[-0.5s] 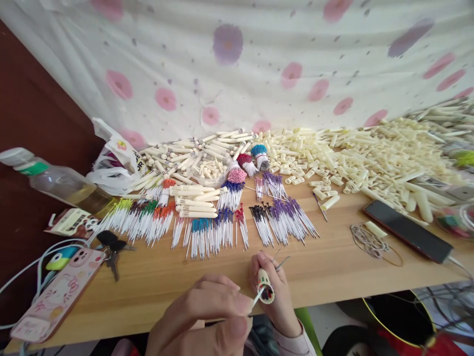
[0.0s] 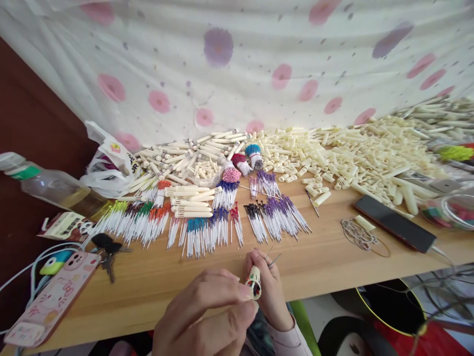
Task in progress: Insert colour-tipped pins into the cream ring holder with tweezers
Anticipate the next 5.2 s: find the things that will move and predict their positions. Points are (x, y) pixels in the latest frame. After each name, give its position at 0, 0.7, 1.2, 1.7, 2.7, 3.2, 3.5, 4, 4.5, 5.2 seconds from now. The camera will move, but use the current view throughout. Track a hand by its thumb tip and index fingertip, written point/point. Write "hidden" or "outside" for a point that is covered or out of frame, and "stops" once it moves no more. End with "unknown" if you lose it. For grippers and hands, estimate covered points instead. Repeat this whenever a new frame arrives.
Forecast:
cream tubular ring holder: (254, 284) (253, 274) (254, 275) (248, 271) (233, 270) (241, 269) (243, 273) stops
teal curved tweezers: (273, 263) hidden hidden (268, 259) hidden hidden hidden (253, 289) stops
left hand: (233, 311)/(253, 308) (248, 288)/(266, 288) unknown
right hand: (252, 249)/(251, 269) (252, 249)/(250, 268) (256, 250)/(248, 263) (260, 247)/(248, 257) unknown

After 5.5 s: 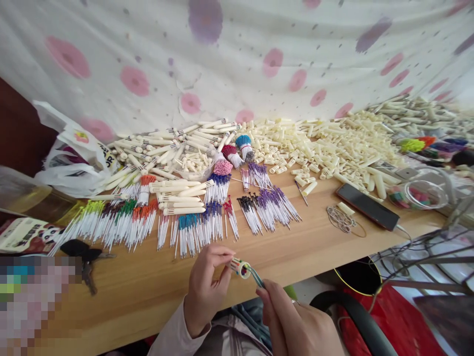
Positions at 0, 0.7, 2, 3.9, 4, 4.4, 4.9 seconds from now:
teal curved tweezers: (258, 281) (253, 278) (263, 276) hidden (274, 279) (262, 274) (217, 286)
left hand: (226, 259)/(233, 260) (228, 260)/(229, 261) (229, 261)/(231, 258) (232, 263)/(229, 264) (234, 263)/(229, 265) (231, 302)/(220, 268) (205, 267)/(208, 250)
right hand: (262, 296)/(260, 301) (255, 297)/(251, 302) (271, 292)/(263, 293) unknown

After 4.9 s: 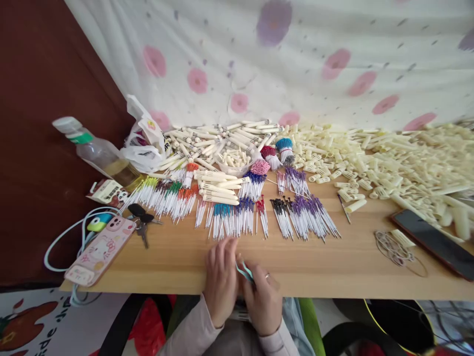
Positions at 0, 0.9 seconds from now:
teal curved tweezers: (246, 273) (277, 331)
left hand: (236, 254)/(240, 239) (229, 285)/(231, 283)
right hand: (249, 267)/(243, 266) (268, 310)/(283, 347)

